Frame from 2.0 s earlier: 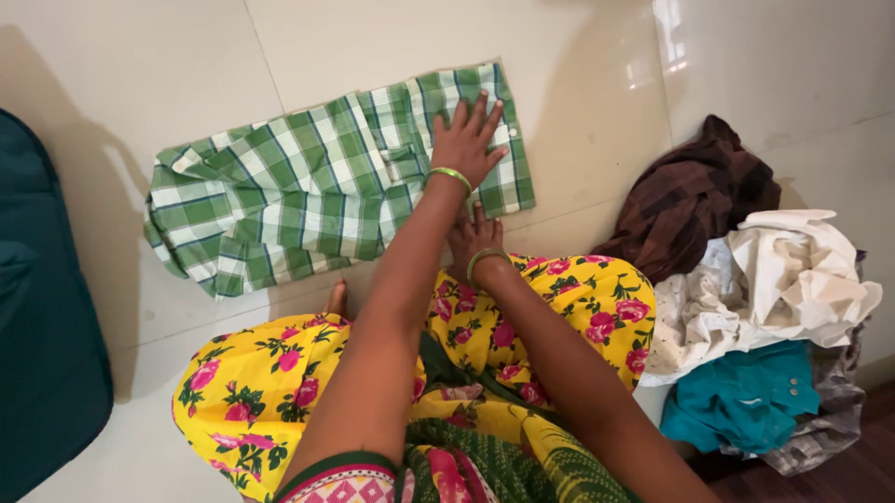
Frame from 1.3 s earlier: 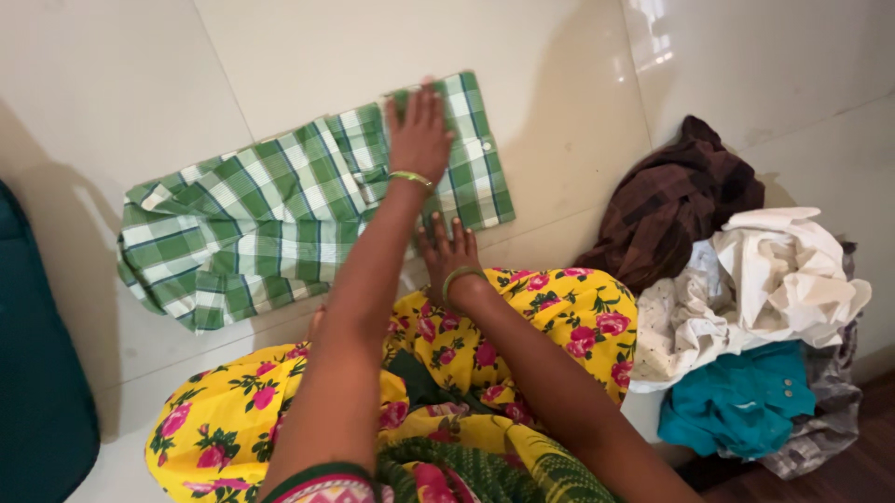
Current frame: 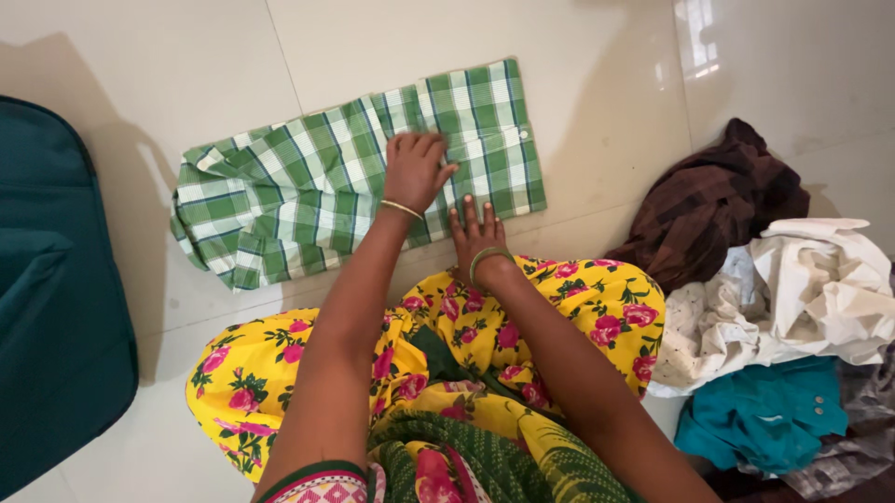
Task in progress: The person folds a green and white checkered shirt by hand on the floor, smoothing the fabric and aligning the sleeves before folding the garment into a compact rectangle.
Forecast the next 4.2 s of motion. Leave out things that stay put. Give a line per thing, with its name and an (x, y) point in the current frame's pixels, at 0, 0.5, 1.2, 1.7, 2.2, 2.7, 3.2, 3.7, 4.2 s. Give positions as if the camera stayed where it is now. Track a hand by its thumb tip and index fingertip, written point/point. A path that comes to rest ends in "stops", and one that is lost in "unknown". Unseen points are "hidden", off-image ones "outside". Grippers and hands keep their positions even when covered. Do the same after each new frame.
green and white checkered shirt: (358, 173) (358, 173) (358, 173) (358, 173) (358, 173) (358, 173) (354, 174) (335, 183) (275, 204)
left hand: (452, 165)/(445, 142) (445, 149)/(439, 143) (463, 186)/(455, 137) (462, 185)/(451, 137) (459, 187)/(449, 137) (469, 230)/(455, 186) (471, 233)/(456, 185) (468, 192)/(452, 167) (376, 108)/(363, 102)
right hand: (450, 271)/(454, 207) (452, 275)/(455, 207) (471, 197)/(482, 161) (472, 204)/(503, 150) (488, 207)/(522, 150) (524, 170)/(558, 152) (524, 169)/(543, 164) (498, 159)/(516, 153) (387, 205)/(384, 200)

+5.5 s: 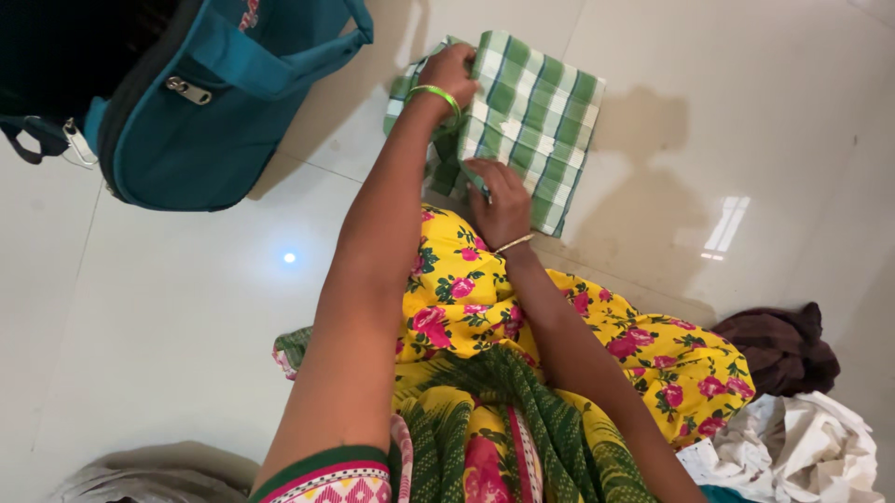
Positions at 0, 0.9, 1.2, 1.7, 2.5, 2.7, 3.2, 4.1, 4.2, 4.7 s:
green and white checkered shirt: (512, 131) (507, 129) (507, 131) (511, 129) (493, 133) stops
left hand: (477, 85)/(474, 59) (430, 79)/(430, 56) (426, 84)/(425, 62) (428, 83)/(422, 52) (498, 130)/(498, 72) (499, 136)/(502, 80) (495, 130)/(503, 78) (483, 87)/(473, 32) (484, 88)/(474, 33) (492, 141)/(479, 80)
right hand: (473, 187)/(470, 164) (439, 188)/(422, 163) (433, 189)/(415, 164) (429, 187)/(413, 168) (518, 138)/(535, 98) (515, 142)/(543, 102) (538, 142)/(566, 108) (556, 120)/(589, 90) (565, 125)/(597, 97) (524, 152)/(553, 111)

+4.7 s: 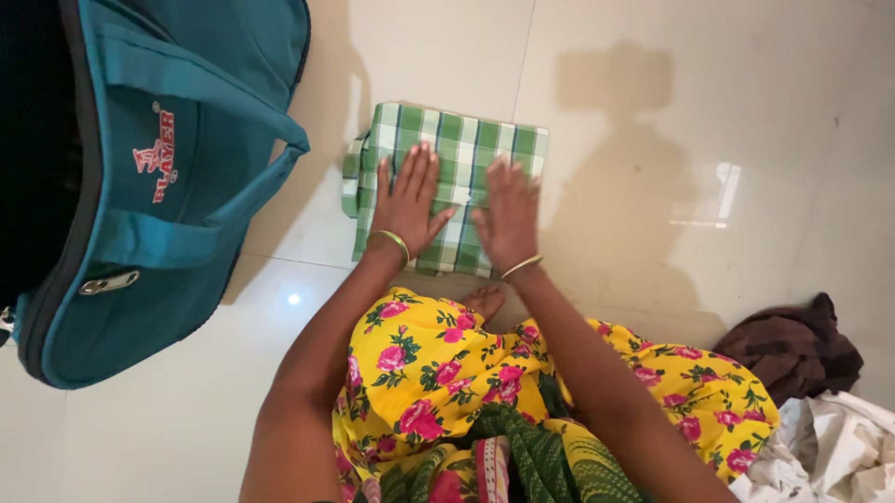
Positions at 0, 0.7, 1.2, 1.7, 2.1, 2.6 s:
green and white checkered shirt: (450, 190) (450, 190) (450, 190) (450, 190) (441, 206) (439, 207)
left hand: (451, 207)/(427, 153) (442, 223)/(425, 171) (420, 252)/(400, 207) (372, 325)/(347, 301) stops
right hand: (485, 209)/(504, 168) (488, 235)/(503, 201) (532, 262)/(542, 226) (518, 215)/(551, 203) (505, 209)/(506, 207) (499, 201)/(501, 177)

